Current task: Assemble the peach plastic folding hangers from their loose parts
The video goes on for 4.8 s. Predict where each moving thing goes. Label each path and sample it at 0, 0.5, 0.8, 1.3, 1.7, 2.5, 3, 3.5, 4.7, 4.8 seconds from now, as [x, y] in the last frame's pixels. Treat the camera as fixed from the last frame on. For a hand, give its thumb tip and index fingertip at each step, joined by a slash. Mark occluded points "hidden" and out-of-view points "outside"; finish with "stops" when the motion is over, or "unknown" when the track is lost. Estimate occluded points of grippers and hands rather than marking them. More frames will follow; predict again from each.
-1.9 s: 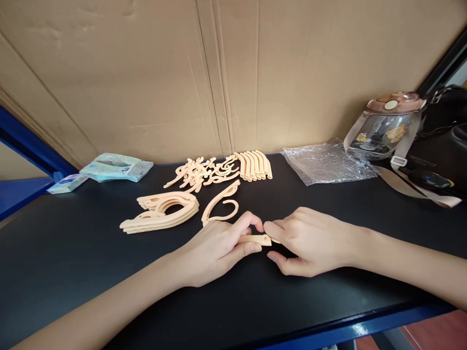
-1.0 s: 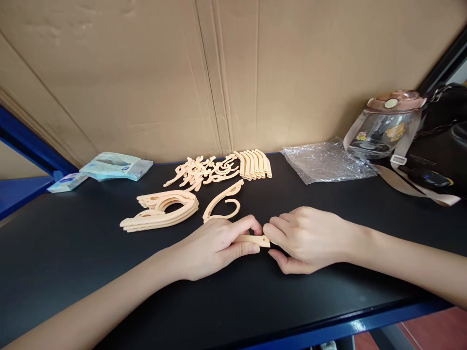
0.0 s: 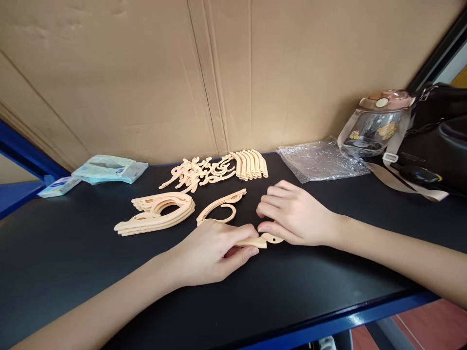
peach folding hanger: [219, 216] [223, 218] [223, 216] [221, 213] [221, 210] [236, 221] [238, 219] [250, 226] [251, 230] [219, 198]
peach hanger end piece: [271, 238] [284, 242] [276, 234] [270, 222] [266, 213] [265, 240] [277, 241] [260, 208] [228, 234] [195, 205]
left hand: [254, 249]/[247, 256] [257, 256]/[261, 260] [255, 243]/[254, 251] [252, 239]/[253, 241] [256, 243]/[262, 240] [263, 254]/[250, 203] [240, 211]/[239, 187] [226, 223]/[251, 200] [249, 253]/[253, 203] [222, 215]/[220, 177]
right hand: [255, 225]/[267, 219] [263, 201]/[275, 209] [257, 217]/[273, 223] [256, 215]/[271, 226] [261, 205]/[273, 211] [256, 259]/[263, 244] [270, 246]/[262, 243] [268, 202]/[259, 203] [262, 197]/[268, 198] [261, 197]/[268, 198]

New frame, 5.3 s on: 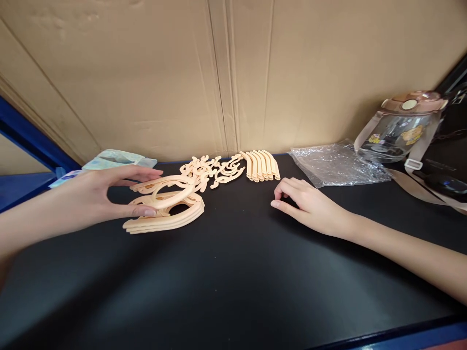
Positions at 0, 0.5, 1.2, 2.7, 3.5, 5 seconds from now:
peach folding hanger: [165, 194] [167, 203] [168, 204] [163, 206] stops
peach hanger end piece: [146, 201] [146, 212] [149, 213] [141, 216] hidden hidden
left hand: [165, 202]/[161, 177] [174, 207]/[168, 185] [172, 215]/[169, 184] [262, 237]/[272, 219] [262, 237]/[272, 218] [251, 225]/[251, 223]
right hand: [273, 202]/[281, 206] [273, 203]/[280, 207] [273, 204]/[281, 206] [275, 179]/[276, 183] [232, 172]/[231, 173] [209, 165]/[212, 168]

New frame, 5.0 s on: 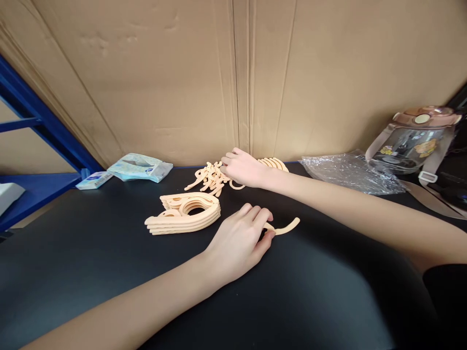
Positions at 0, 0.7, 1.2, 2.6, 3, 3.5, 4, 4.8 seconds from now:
peach hanger end piece: [276, 230] [276, 230] [274, 229] [284, 234] [284, 246] [278, 246] stops
peach hanger end piece: [235, 184] [237, 188] [281, 219] [282, 226] [279, 234] [277, 233] [277, 234] [276, 238]
peach hanger hook: hidden hidden hidden [263, 183] [285, 222] [289, 227] stops
peach grooved hanger arm: hidden hidden hidden hidden hidden hidden [294, 172] [312, 196]
peach grooved hanger arm: hidden hidden hidden hidden hidden hidden [303, 173] [324, 191]
left hand: [270, 230]/[270, 228] [274, 231]/[270, 202] [278, 233]/[274, 216] [277, 234]/[275, 231] [268, 223]/[282, 234] [250, 222]/[279, 229] [252, 227]/[277, 233] [274, 223]/[279, 217]
right hand: [226, 170]/[228, 173] [254, 170]/[255, 171] [284, 218]/[287, 219] [275, 193]/[278, 198] [303, 229]/[298, 235] [296, 193]/[288, 184] [289, 172]/[290, 166] [318, 211]/[325, 217]

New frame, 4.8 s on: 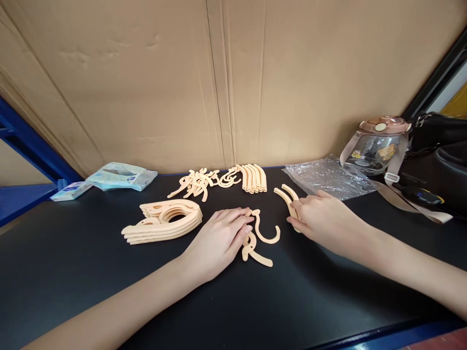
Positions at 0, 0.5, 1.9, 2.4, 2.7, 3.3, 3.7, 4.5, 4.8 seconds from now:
peach hanger end piece: [251, 241] [262, 263] stops
peach hanger hook: [263, 232] [263, 232] [263, 232] [279, 259] [282, 260] [296, 192] [283, 200] [282, 203] [278, 206]
peach grooved hanger arm: [286, 200] [273, 211] [257, 221] [260, 219] [259, 219] [265, 229] [262, 234] [231, 273] [230, 265]
peach grooved hanger arm: [293, 195] [281, 198] [258, 213] [252, 209] stops
left hand: [249, 227]/[256, 221] [252, 228]/[266, 222] [231, 222]/[253, 221] [241, 239]/[262, 243] [241, 226]/[252, 226] [237, 213]/[237, 220] [240, 213]/[243, 229] [250, 215]/[252, 208] [257, 228]/[267, 223]
right hand: [292, 214]/[299, 219] [287, 224]/[289, 218] [273, 223]/[263, 217] [275, 242]/[266, 247] [280, 241]/[276, 245] [283, 202]/[283, 205] [277, 212]/[282, 220] [276, 219]/[277, 223] [275, 219]/[275, 226]

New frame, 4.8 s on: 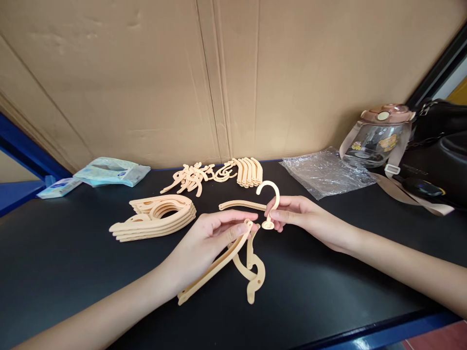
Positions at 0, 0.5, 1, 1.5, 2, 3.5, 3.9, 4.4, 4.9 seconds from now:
peach hanger hook: [272, 200] [272, 201] [272, 202] [268, 207] [268, 209] [231, 188] [228, 192] [236, 196] [239, 199]
peach grooved hanger arm: [219, 264] [215, 246] [230, 227] [227, 230] [225, 230] [194, 242] [209, 240] [210, 247] [211, 251]
peach grooved hanger arm: [245, 203] [245, 203] [245, 203] [245, 203] [245, 203] [254, 209] [259, 216] [262, 214] [264, 215]
left hand: [250, 225]/[260, 219] [250, 235]/[255, 230] [251, 232]/[253, 241] [258, 241]/[253, 247] [257, 241]/[254, 239] [229, 217]/[229, 215] [234, 206]/[238, 219] [237, 208]/[246, 211] [244, 216]/[254, 218]
right hand: [268, 215]/[268, 222] [266, 216]/[267, 221] [266, 217]/[271, 210] [266, 223]/[257, 205] [261, 225]/[259, 208] [277, 200]/[265, 206] [283, 194]/[278, 209] [269, 206]/[273, 210] [269, 208]/[274, 211]

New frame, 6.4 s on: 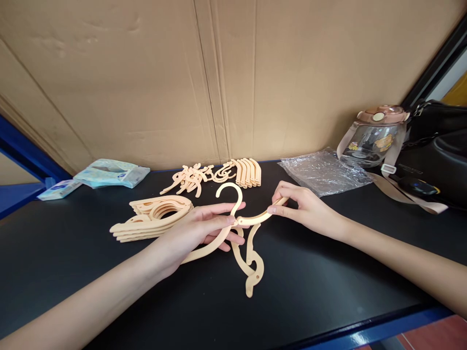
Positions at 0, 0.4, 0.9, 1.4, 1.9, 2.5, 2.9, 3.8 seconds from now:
peach hanger hook: [234, 197] [236, 198] [240, 200] [240, 202] [244, 205] [243, 201] [239, 195] [237, 196]
peach grooved hanger arm: [209, 249] [208, 250] [209, 251] [209, 252] [215, 253] [214, 248] [212, 244] [201, 241]
peach grooved hanger arm: [263, 216] [264, 220] [266, 218] [266, 220] [266, 223] [267, 222] [265, 219] [263, 206]
left hand: [241, 215]/[244, 207] [242, 218]/[246, 205] [244, 221]/[250, 206] [246, 221]/[252, 209] [249, 227]/[257, 218] [250, 227]/[254, 221] [237, 212]/[245, 203] [239, 219]/[242, 229]
right hand: [267, 208]/[277, 213] [267, 214]/[276, 214] [268, 211]/[276, 212] [269, 213]/[277, 214] [269, 215]/[276, 215] [269, 215]/[278, 216] [268, 209]/[281, 217] [273, 218]/[279, 158]

